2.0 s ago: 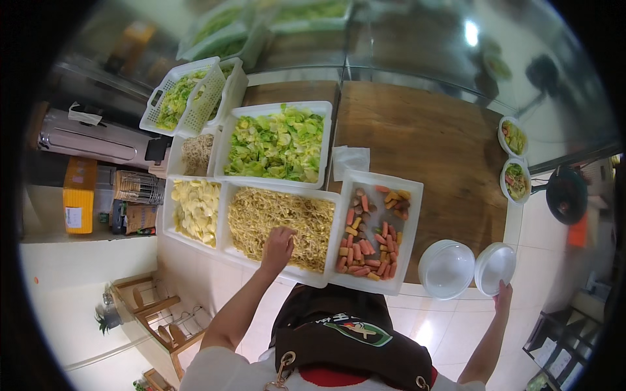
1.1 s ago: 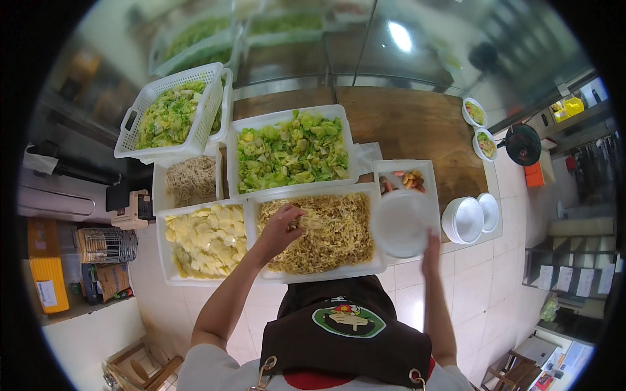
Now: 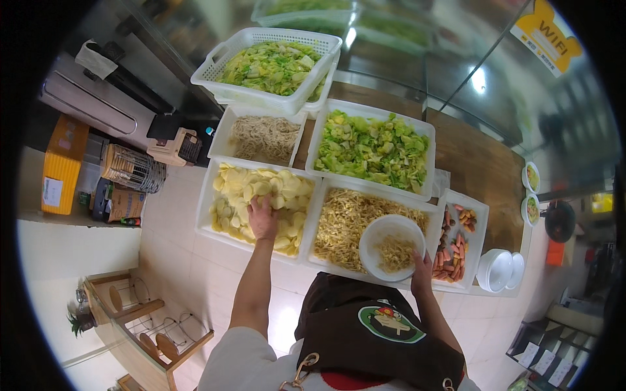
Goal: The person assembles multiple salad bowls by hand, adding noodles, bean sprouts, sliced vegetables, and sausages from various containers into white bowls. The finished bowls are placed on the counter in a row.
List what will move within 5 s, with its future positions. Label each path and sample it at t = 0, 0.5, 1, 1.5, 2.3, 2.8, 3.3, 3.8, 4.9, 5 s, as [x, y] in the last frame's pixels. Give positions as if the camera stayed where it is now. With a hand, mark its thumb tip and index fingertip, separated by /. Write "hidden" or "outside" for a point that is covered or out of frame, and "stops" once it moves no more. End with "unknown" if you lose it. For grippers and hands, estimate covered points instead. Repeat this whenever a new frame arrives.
white plastic bowl: [392, 248] [346, 232] [359, 232] [361, 234] [377, 244] [380, 236] [357, 212] [363, 219] [369, 226] [366, 221]
handful of potato slices: [262, 199] [273, 197] [371, 225] [371, 225] [371, 225] [371, 225] [371, 225] hidden hidden hidden
handful of enoki mushrooms: hidden hidden hidden hidden [274, 125] [279, 134] [317, 129] [396, 196] stops
left hand: [277, 212]/[267, 195] [281, 199]/[280, 193] [299, 198]/[288, 182] [279, 189]/[278, 182] [278, 142]/[273, 135] [276, 140]/[274, 135] [287, 148]/[294, 133] [281, 140]/[284, 134] [261, 142]/[264, 136] [250, 134]/[251, 127]
right hand: [415, 252]/[413, 245] [369, 229]/[366, 221] [386, 230]/[381, 224] [389, 232]/[384, 225] [404, 243]/[400, 238] [406, 240]/[402, 234] [386, 214]/[379, 207] [392, 219]/[386, 212] [397, 226]/[392, 221] [394, 222]/[387, 217]

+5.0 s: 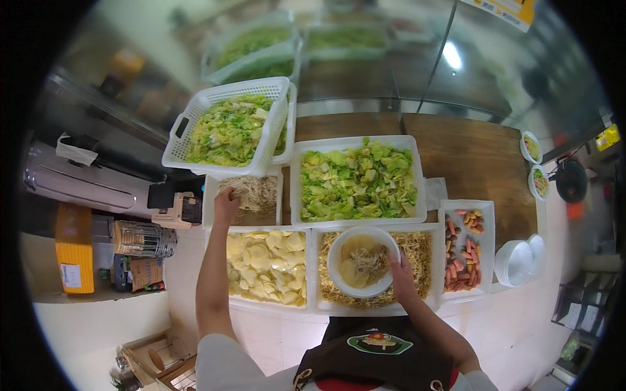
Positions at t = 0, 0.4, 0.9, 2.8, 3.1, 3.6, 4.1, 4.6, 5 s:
white plastic bowl: [364, 261] [349, 253] [394, 253] [418, 259] [426, 263] [423, 262] [468, 299] [506, 305] [513, 301]
handful of enoki mushrooms: [243, 195] [275, 212] [404, 253] hidden hidden hidden hidden hidden hidden
handful of chopped lettuce: hidden hidden hidden [375, 179] [365, 186] [428, 259] [529, 294] stops
handful of small sausages: hidden hidden hidden hidden hidden hidden hidden [429, 219] [435, 235]
left hand: [235, 198]/[234, 190] [272, 221]/[275, 203] [397, 288]/[409, 280] [372, 181]/[376, 175] [357, 183]/[358, 179] [425, 259]/[435, 248] [426, 253]/[427, 250] [449, 233]/[454, 226] [459, 252]/[460, 245]
right hand: [392, 255]/[385, 251] [378, 245]/[370, 238] [422, 253]/[415, 245] [448, 260]/[443, 250] [452, 268]/[448, 258] [448, 270]/[444, 261] [486, 307]/[480, 299] [523, 311]/[517, 304] [530, 307]/[523, 300]

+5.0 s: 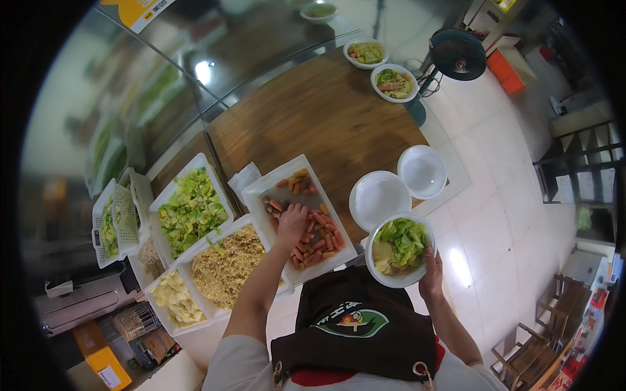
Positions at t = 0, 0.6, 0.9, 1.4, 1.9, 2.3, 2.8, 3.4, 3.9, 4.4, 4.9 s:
white plastic bowl: [400, 249] [397, 258] [397, 257] [388, 248] [372, 231] [389, 226] [366, 232] [295, 233] [310, 224] [433, 126] [426, 126]
handful of small sausages: [292, 210] [312, 197] [282, 208] [290, 235] [383, 244] [430, 135] stops
pinch of bean sprouts: hidden hidden hidden hidden hidden hidden [249, 243] [205, 276] [301, 228] [301, 228] hidden
left hand: [309, 219]/[306, 213] [323, 210]/[318, 200] [296, 208]/[292, 213] [299, 243]/[295, 237] [384, 247]/[393, 230] [367, 243]/[379, 233] [258, 248]/[257, 241] [212, 274]/[209, 268] [259, 237]/[257, 229] [254, 274]/[253, 270] [250, 290]/[249, 286]
right hand: [431, 250]/[422, 241] [427, 259]/[420, 249] [427, 258]/[418, 250] [421, 248]/[413, 239] [406, 232]/[396, 223] [417, 228]/[407, 219] [402, 227]/[394, 219] [336, 221]/[335, 211] [351, 213]/[342, 207] [450, 135]/[446, 132] [433, 112]/[438, 110]

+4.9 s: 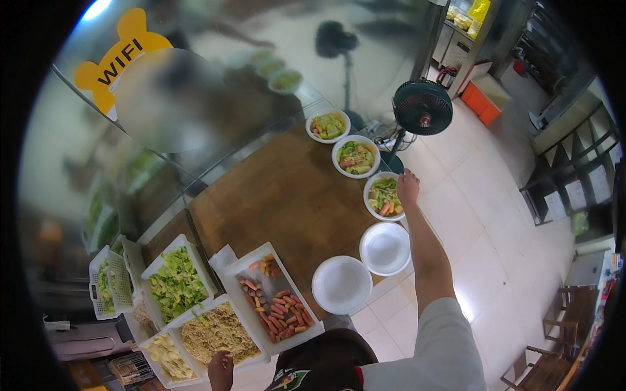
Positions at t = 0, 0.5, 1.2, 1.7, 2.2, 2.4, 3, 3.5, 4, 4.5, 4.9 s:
white plastic bowl: [385, 248] [385, 248] [416, 261] [338, 289] [236, 350] [203, 359] [226, 365] [202, 365] [198, 368] [199, 368] [190, 367]
handful of bean sprouts: hidden hidden [226, 322] [206, 335] [182, 347] [181, 366] [165, 385] stops
handful of potato slices: hidden hidden hidden hidden hidden hidden hidden [197, 329] [205, 312] [201, 318] [228, 317]
left hand: [230, 360]/[228, 356] [233, 372]/[230, 368] [237, 335]/[232, 324] [218, 339]/[216, 333] [197, 346]/[194, 337] [204, 357]/[201, 346] [195, 360]/[178, 347] [179, 353]/[173, 348] [186, 339]/[173, 330] [179, 343]/[173, 340] [180, 358]/[180, 351]
right hand: [397, 177]/[402, 173] [381, 180]/[381, 175] [434, 262]/[438, 255] [382, 276]/[395, 266] [310, 333]/[316, 316] [237, 338]/[235, 326] [272, 340]/[275, 328] [242, 339]/[242, 331] [234, 343]/[234, 335] [233, 345]/[233, 337] [215, 347]/[213, 341]

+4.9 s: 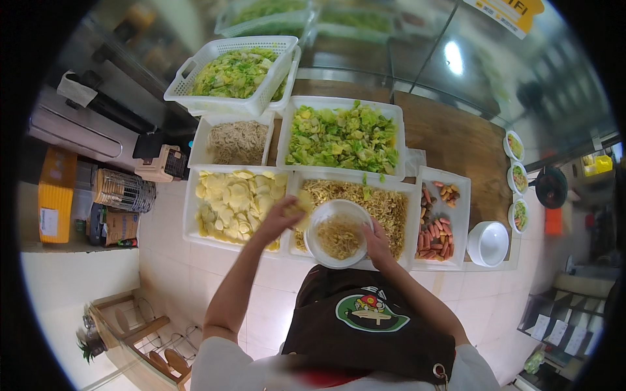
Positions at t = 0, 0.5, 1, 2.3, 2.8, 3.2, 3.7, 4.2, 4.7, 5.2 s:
white plastic bowl: [338, 234] [345, 235] [357, 237] [408, 230] [392, 201] [416, 226] [428, 235] [428, 230] [426, 230] [416, 210]
handful of potato slices: [301, 204] [358, 238] [358, 238] [358, 238] hidden hidden hidden hidden hidden hidden
handful of chopped lettuce: hidden hidden hidden [383, 133] [479, 176] [504, 184] stops
handful of chopped lettuce: hidden hidden hidden hidden hidden hidden hidden hidden [339, 139] [352, 146]
left hand: [303, 213]/[300, 205] [242, 189]/[241, 182] [241, 188]/[237, 182] [355, 152]/[349, 140] [409, 207]/[412, 189] [360, 182]/[358, 178] [374, 181]/[377, 173] [355, 187]/[359, 181] [354, 140]/[353, 136] [377, 146]/[376, 138]
right hand: [364, 226]/[360, 218] [370, 228]/[366, 219] [383, 231]/[378, 223] [432, 230]/[430, 223] [417, 201]/[411, 196] [439, 231]/[438, 223] [452, 242]/[450, 236] [451, 236]/[452, 229] [449, 237]/[450, 228] [440, 214]/[436, 207]

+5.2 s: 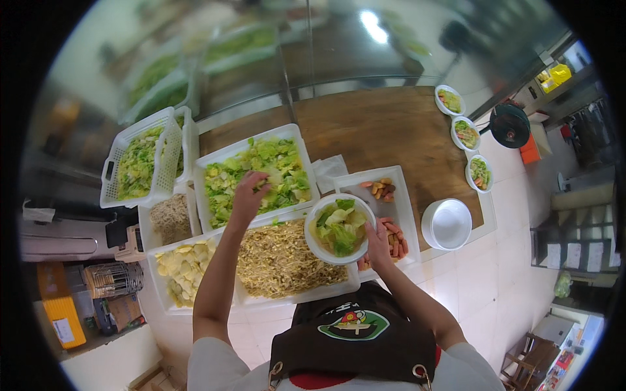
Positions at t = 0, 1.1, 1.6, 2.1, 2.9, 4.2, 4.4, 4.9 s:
white plastic bowl: [339, 229] [286, 237] [273, 253] [240, 248] [289, 261] [437, 289] [439, 286] [439, 283]
handful of chopped lettuce: [266, 182] [287, 241] [287, 241] [287, 241] hidden hidden hidden hidden
handful of enoki mushrooms: hidden hidden [193, 205] [151, 219] [454, 275] stops
handful of small sausages: hidden hidden hidden hidden hidden [368, 202] [380, 232] [377, 231]
left hand: [269, 187]/[267, 179] [240, 230]/[231, 223] [193, 218]/[190, 204] [139, 225]/[139, 215] [258, 262]/[258, 255] [373, 206]/[373, 202] [382, 238]/[382, 232] [383, 238]/[383, 231]
right hand: [367, 224]/[363, 216] [311, 221]/[312, 214] [294, 250]/[296, 241] [263, 246]/[266, 238] [317, 262]/[319, 252] [460, 296]/[454, 292] [462, 293]/[456, 287] [462, 290]/[455, 284]

